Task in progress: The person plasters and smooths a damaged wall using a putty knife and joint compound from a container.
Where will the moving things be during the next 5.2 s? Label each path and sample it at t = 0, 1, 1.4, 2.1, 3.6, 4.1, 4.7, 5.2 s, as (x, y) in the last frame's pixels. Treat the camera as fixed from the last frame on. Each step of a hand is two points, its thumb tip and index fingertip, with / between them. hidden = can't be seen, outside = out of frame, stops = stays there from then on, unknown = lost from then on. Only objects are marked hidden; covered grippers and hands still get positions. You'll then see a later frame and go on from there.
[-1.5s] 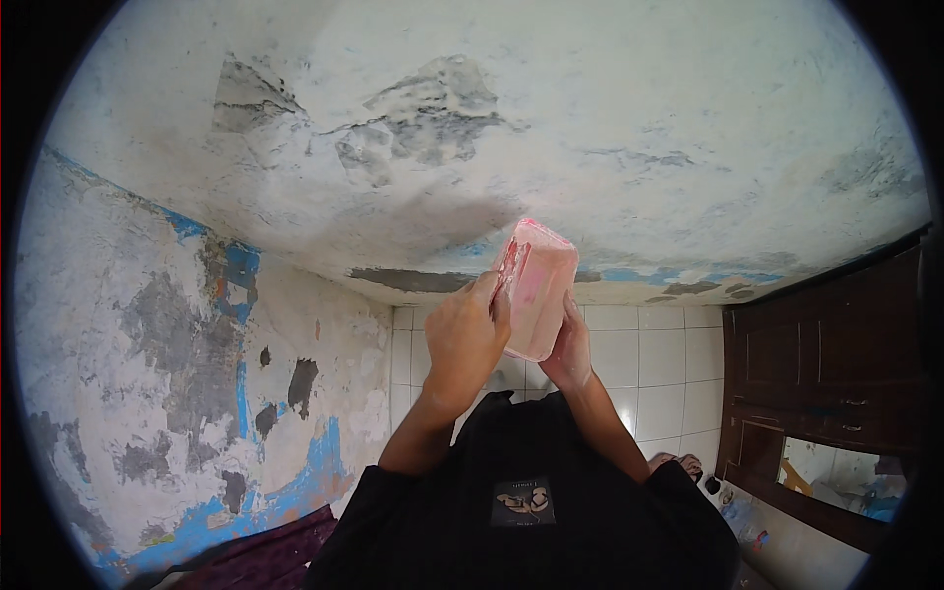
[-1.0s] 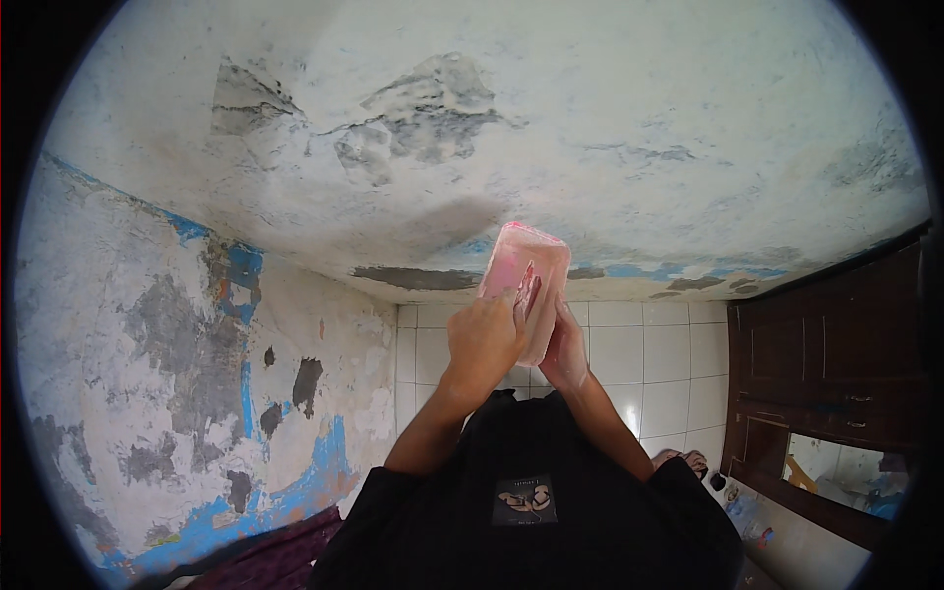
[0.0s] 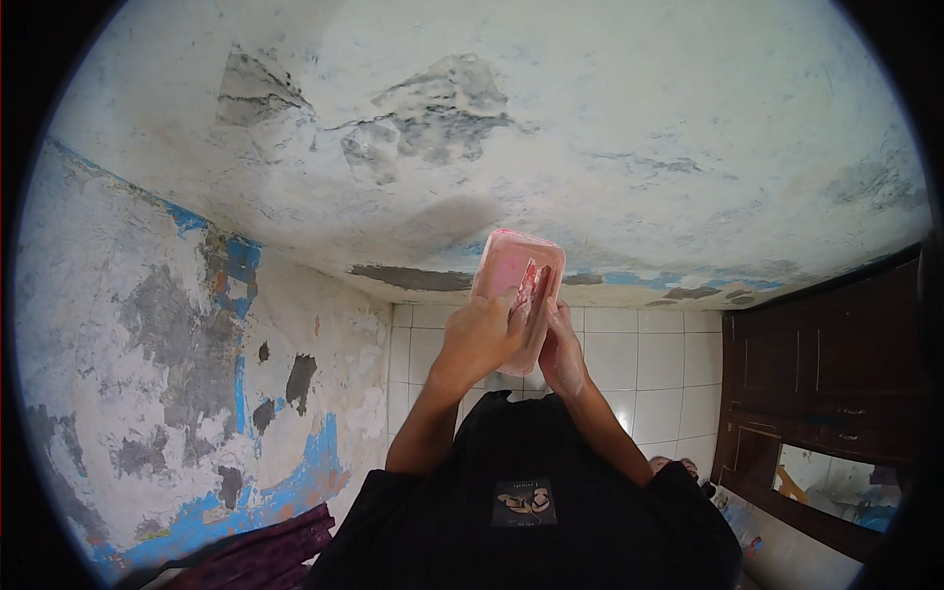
red plastic putty knife: (528, 292) (511, 289) (497, 277) (409, 85) hidden hidden hidden outside
pink rectangular compound container: (518, 299) (515, 295) (523, 288) (541, 262) (567, 269) (545, 268) (544, 274) (527, 273)
left hand: (522, 306)/(508, 309) (500, 297)/(492, 306) (479, 285)/(487, 282) (401, 153)/(401, 111) unknown
right hand: (553, 304)/(541, 294) (548, 301)/(543, 285) (561, 295)/(553, 282) (581, 279)/(569, 264) (601, 288)/(595, 277) (579, 282)/(576, 270) (578, 285)/(578, 274) (562, 283)/(564, 272)

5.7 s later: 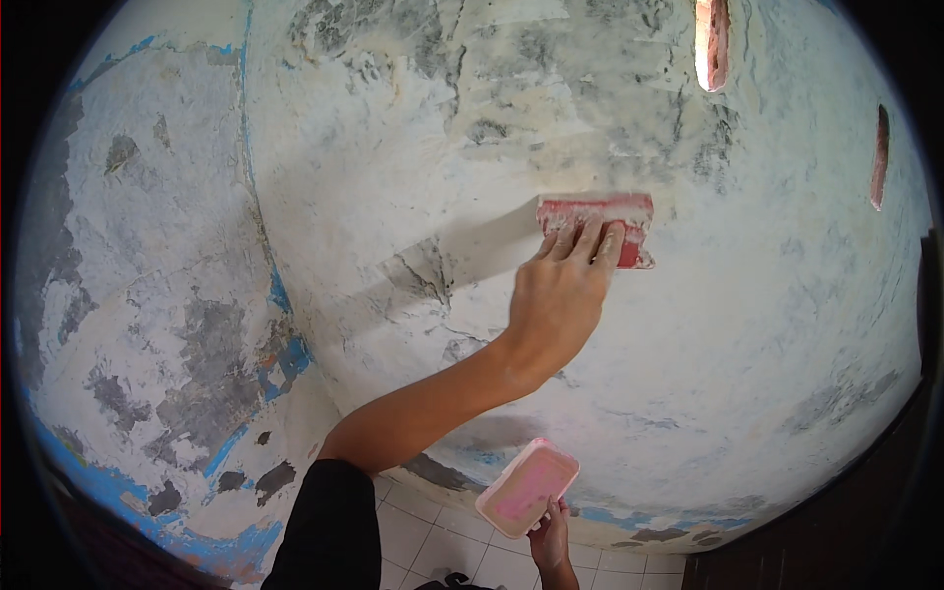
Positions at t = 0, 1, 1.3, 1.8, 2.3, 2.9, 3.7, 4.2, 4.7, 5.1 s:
red plastic putty knife: (596, 230) (582, 148) (550, 94) (477, 95) (613, 193) (469, 110) (587, 185) (496, 110) (531, 151) (513, 236)
left hand: (578, 256)/(622, 209) (585, 195)/(582, 146) (535, 150)/(563, 81) (462, 151)/(486, 79) (593, 230)/(613, 182) (477, 153)/(480, 105) (576, 231)/(601, 187) (490, 169)/(507, 102) (501, 211)/(541, 144) (481, 287)/(511, 229)

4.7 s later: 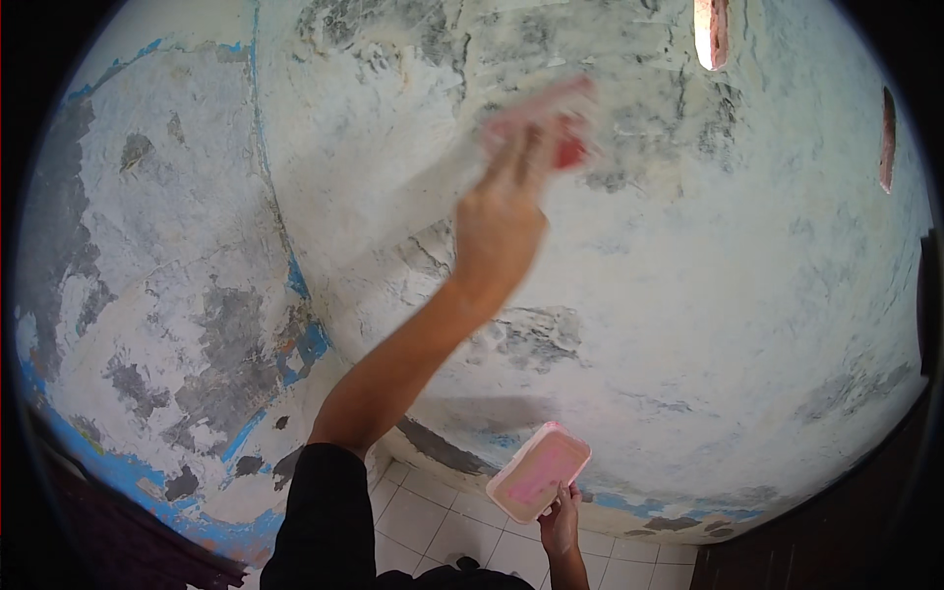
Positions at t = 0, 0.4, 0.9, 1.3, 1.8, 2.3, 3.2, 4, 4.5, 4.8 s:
red plastic putty knife: (541, 130) (526, 214) (563, 218) (538, 242) (544, 169) (557, 230) (648, 301) (455, 85) (698, 186) (656, 243)
pink rectangular compound container: (538, 472) (532, 467) (530, 470) (536, 470) (531, 471) (545, 478) (568, 483) (573, 478) stops
left hand: (514, 189)/(550, 122) (496, 264)/(524, 207) (531, 251)/(569, 204) (512, 276)/(548, 237) (536, 225)/(552, 168) (546, 270)/(568, 235) (613, 324)/(656, 294) (466, 125)/(468, 62) (665, 222)/(699, 173) (629, 275)/(662, 247)
right hand: (563, 484)/(565, 478) (558, 478)/(561, 475) (555, 482)/(557, 477) (560, 482)/(563, 476) (554, 484)/(558, 478) (569, 491)/(569, 486) (593, 496)/(592, 491) (598, 491)/(596, 486) stops

